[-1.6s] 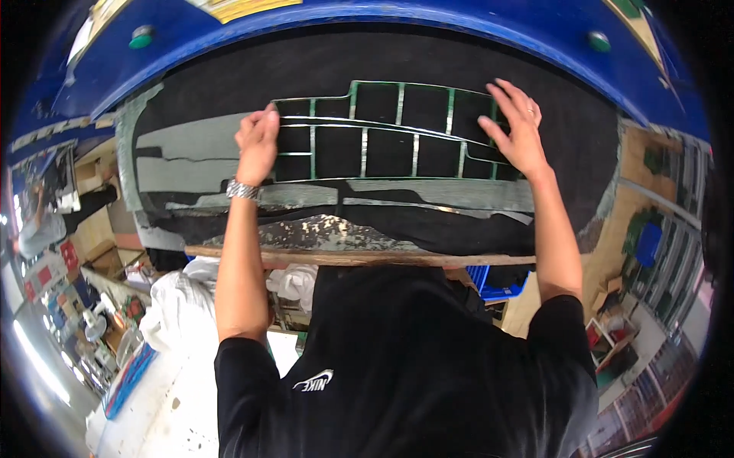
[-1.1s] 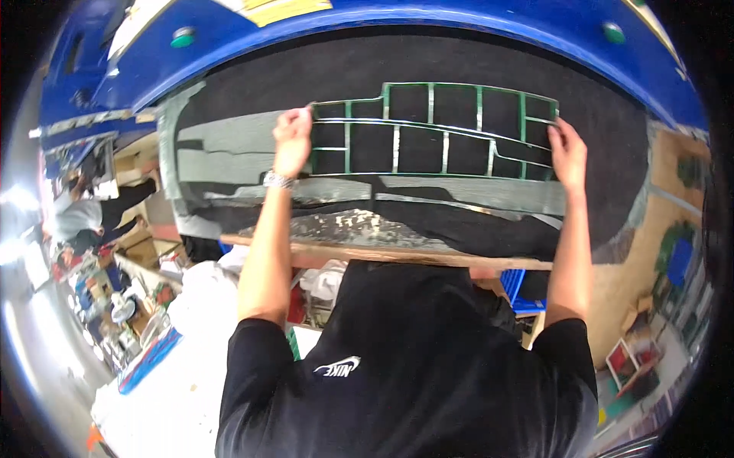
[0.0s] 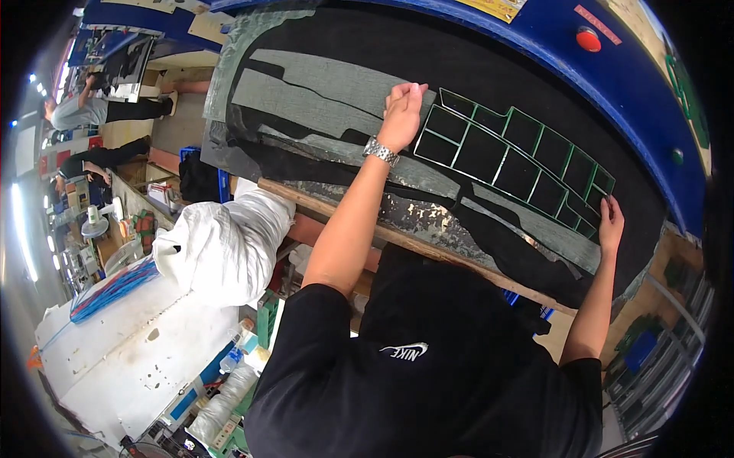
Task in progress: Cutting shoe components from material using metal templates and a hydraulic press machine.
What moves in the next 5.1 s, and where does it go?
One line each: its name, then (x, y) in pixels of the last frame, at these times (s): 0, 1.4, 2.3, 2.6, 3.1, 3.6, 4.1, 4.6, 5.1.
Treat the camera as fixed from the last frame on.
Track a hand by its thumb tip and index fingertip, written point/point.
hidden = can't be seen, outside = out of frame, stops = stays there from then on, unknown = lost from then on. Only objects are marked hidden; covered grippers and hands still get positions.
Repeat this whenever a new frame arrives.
green ladder-shaped cutting die: (505, 169) (520, 163) hidden hidden hidden (503, 159) (501, 235) (485, 239) (485, 239)
long black cut fabric piece: hidden hidden hidden hidden hidden hidden (497, 168) (512, 189) (396, 163)
sliding press tray with wooden edge: (419, 220) (419, 220) (485, 118) (494, 124) (460, 149) (425, 221) stops
left hand: (416, 87)/(425, 89) (453, 213)/(449, 202) (513, 168)/(509, 148) (514, 167)/(511, 145) (481, 206)/(479, 184) (417, 100)/(415, 95) (435, 122)/(424, 115) (485, 199)/(494, 180) (290, 156)/(289, 152)
right hand: (604, 200)/(607, 194) (632, 227)/(641, 221) (574, 213)/(585, 204) (572, 215)/(583, 203) (547, 243)/(557, 235) (520, 194)/(525, 188) (530, 274)/(533, 272) (503, 239)/(521, 213) (507, 185)/(509, 188)

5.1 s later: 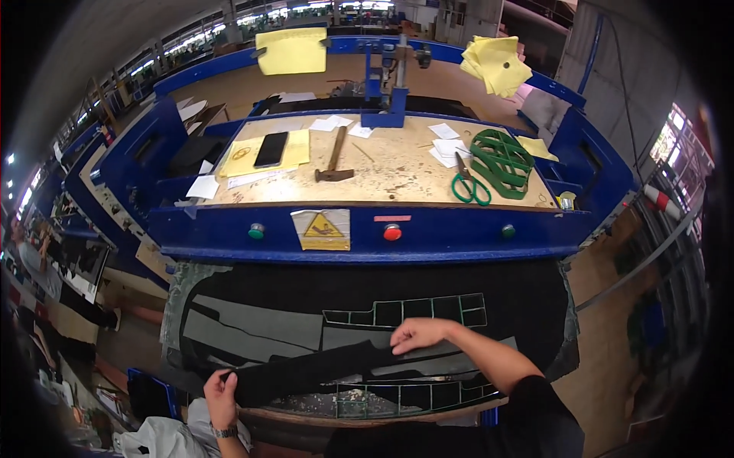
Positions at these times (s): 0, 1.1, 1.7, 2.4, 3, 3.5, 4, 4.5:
green ladder-shaped cutting die: (407, 313) (402, 315) (392, 305) (411, 292) stops
long black cut fabric piece: (310, 370) (271, 363) stops
long black cut fabric piece: hidden hidden (389, 324) (299, 365) (269, 368) (289, 377) (308, 369) (249, 342)
left hand: (236, 376)/(234, 373) (309, 363)/(311, 357) (335, 325)/(336, 329) (286, 387)/(282, 371) (277, 420)/(276, 402) (266, 431)/(269, 429) (258, 426)/(262, 425) (270, 389)/(261, 360)
right hand: (393, 353)/(398, 354) (429, 329)/(417, 296) (419, 308)/(410, 289) (337, 364)/(309, 313) (243, 282)/(247, 277) (309, 296)/(315, 293) (313, 289)/(321, 283) (205, 305)/(202, 288)

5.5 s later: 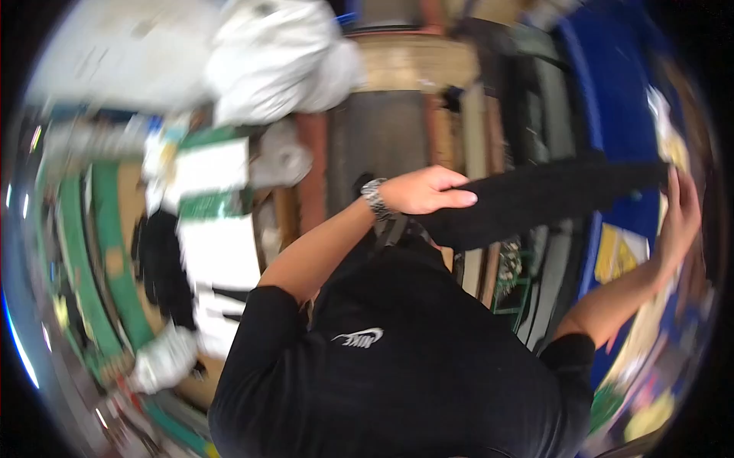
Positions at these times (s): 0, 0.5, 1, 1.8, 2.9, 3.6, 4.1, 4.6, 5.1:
green ladder-shaped cutting die: (514, 286) (514, 286) (514, 286) (514, 286) (514, 286) (477, 278) (457, 281) (417, 241) (402, 147)
green ladder-shaped cutting die: (558, 306) (558, 306) (558, 306) (558, 306) (558, 306) (558, 306) (558, 306) (558, 306) (555, 265)
long black cut fabric piece: (548, 197) (388, 169) (233, 297) (251, 335) stops
long black cut fabric piece: (548, 200) (372, 210) (229, 318) (251, 335) stops
sliding press tray with wooden edge: (499, 246) (499, 246) (499, 246) (499, 246) (499, 246) (480, 268) (497, 274) stops
left hand: (470, 204)/(472, 208) (352, 275)/(355, 260) (287, 337)/(288, 331) (309, 331)/(315, 328) (493, 209)/(512, 201) (476, 206)/(492, 181) (493, 331)/(514, 309) (449, 304)/(452, 263) (439, 221)/(442, 194)
right hand: (670, 170)/(671, 164) outside (140, 244)/(142, 236) (217, 321)/(211, 316) (395, 370)/(397, 370) (479, 330)/(487, 328) (491, 341)/(495, 334) (534, 328)/(558, 323) (532, 309)/(551, 297)

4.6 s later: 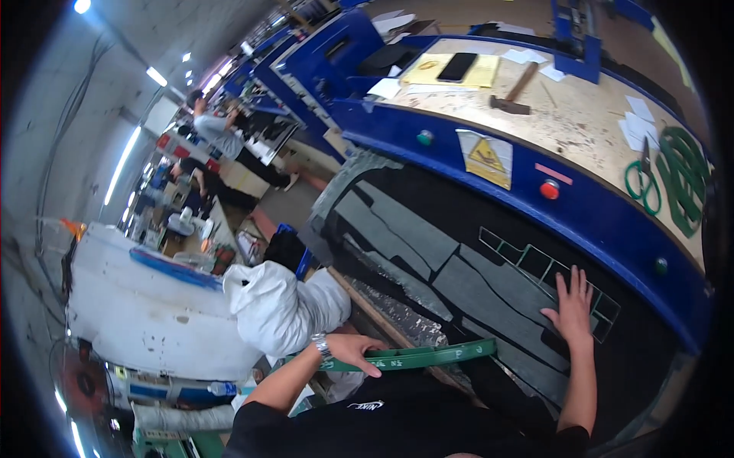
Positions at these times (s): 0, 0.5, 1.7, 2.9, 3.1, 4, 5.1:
green ladder-shaped cutting die: (401, 358) (325, 319) (315, 327) (278, 398) (277, 406) (245, 429) (254, 418)
green ladder-shaped cutting die: (548, 273) (467, 270) (323, 314) (274, 389) (275, 398) (245, 424) (262, 424)
left hand: (378, 379)/(390, 354) (323, 343)/(339, 328) (323, 323)/(325, 318) (289, 408)/(299, 408) (281, 413)/(287, 413) (240, 425)/(242, 423) (266, 438)/(270, 432)
right hand: (545, 311)/(559, 277) (489, 315)/(499, 287) (320, 321)/(325, 316) (272, 398)/(277, 397) (273, 405)/(277, 405) (248, 407)/(255, 408) (243, 417)/(248, 417)

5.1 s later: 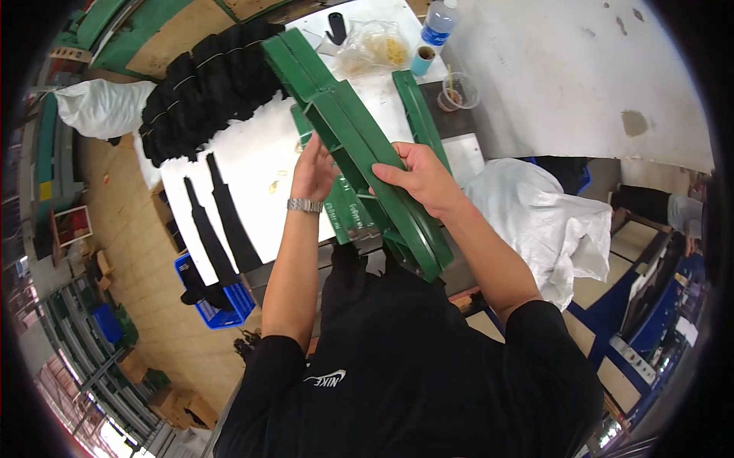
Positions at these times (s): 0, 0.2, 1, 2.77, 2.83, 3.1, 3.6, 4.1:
green ladder-shaped cutting die: (367, 149) (394, 151) (399, 152) (413, 141) stops
green ladder-shaped cutting die: (351, 158) (380, 154) (387, 157) (402, 143) stops
pair of green cutting dies with white writing: (347, 200) (347, 200) (347, 200) (371, 181) (378, 200) (393, 290) (355, 403) (351, 418)
sliding press tray with wooden edge: (424, 426) (424, 426) (424, 426) (424, 426) (424, 426) (424, 426) (424, 426) (379, 424)
left hand: (315, 138)/(329, 133) (348, 151)/(358, 151) (385, 159)/(381, 154) (268, 227)/(273, 225) (265, 216)/(270, 214) (319, 175)/(323, 174) (437, 329)/(440, 323) (426, 390)/(431, 390)
right hand: (376, 168)/(372, 165) (384, 157)/(384, 156) (411, 168)/(417, 155) (376, 201)/(383, 201) (379, 225)/(387, 216) (382, 336)/(387, 337) (344, 428)/(338, 422) (350, 437)/(340, 434)

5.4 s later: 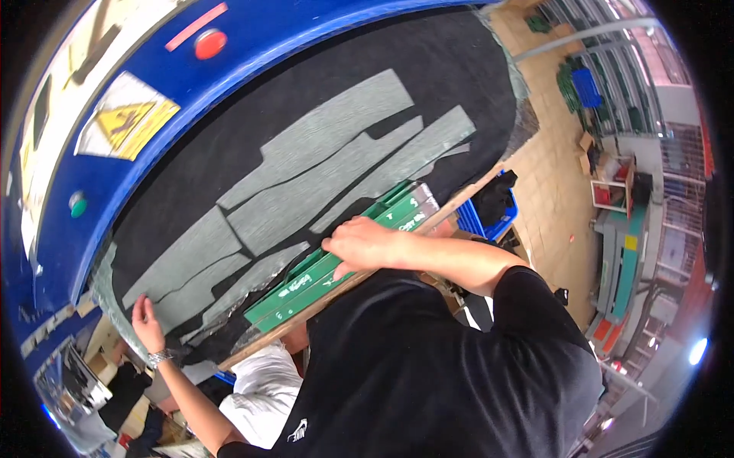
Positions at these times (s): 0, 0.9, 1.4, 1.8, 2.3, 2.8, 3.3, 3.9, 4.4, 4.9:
pair of green cutting dies with white writing: (338, 259) (340, 274) (340, 274) (325, 274) (334, 244) (322, 238) (296, 328) (375, 401) (380, 391) (385, 390)
large black material sheet with cutouts: (310, 183) (294, 197) (320, 181) (282, 183) (282, 183) (282, 183) (282, 183) hidden hidden hidden
left hand: (147, 300)/(143, 296) (141, 265)/(153, 266) (157, 272)/(159, 273) (203, 274)/(201, 269) (255, 326)/(252, 319) (281, 340)/(277, 335) (366, 336)/(357, 333) (413, 366)/(408, 362) (448, 328)/(443, 322) (444, 331)/(440, 326)
right hand: (341, 276)/(340, 251) (498, 101)/(507, 110) (504, 98)/(518, 92) (362, 267)/(343, 244) (365, 255)/(366, 240) (364, 240)/(360, 238) (364, 300)/(357, 301) (381, 406)/(378, 401) (381, 392)/(379, 388) (383, 390)/(371, 393)

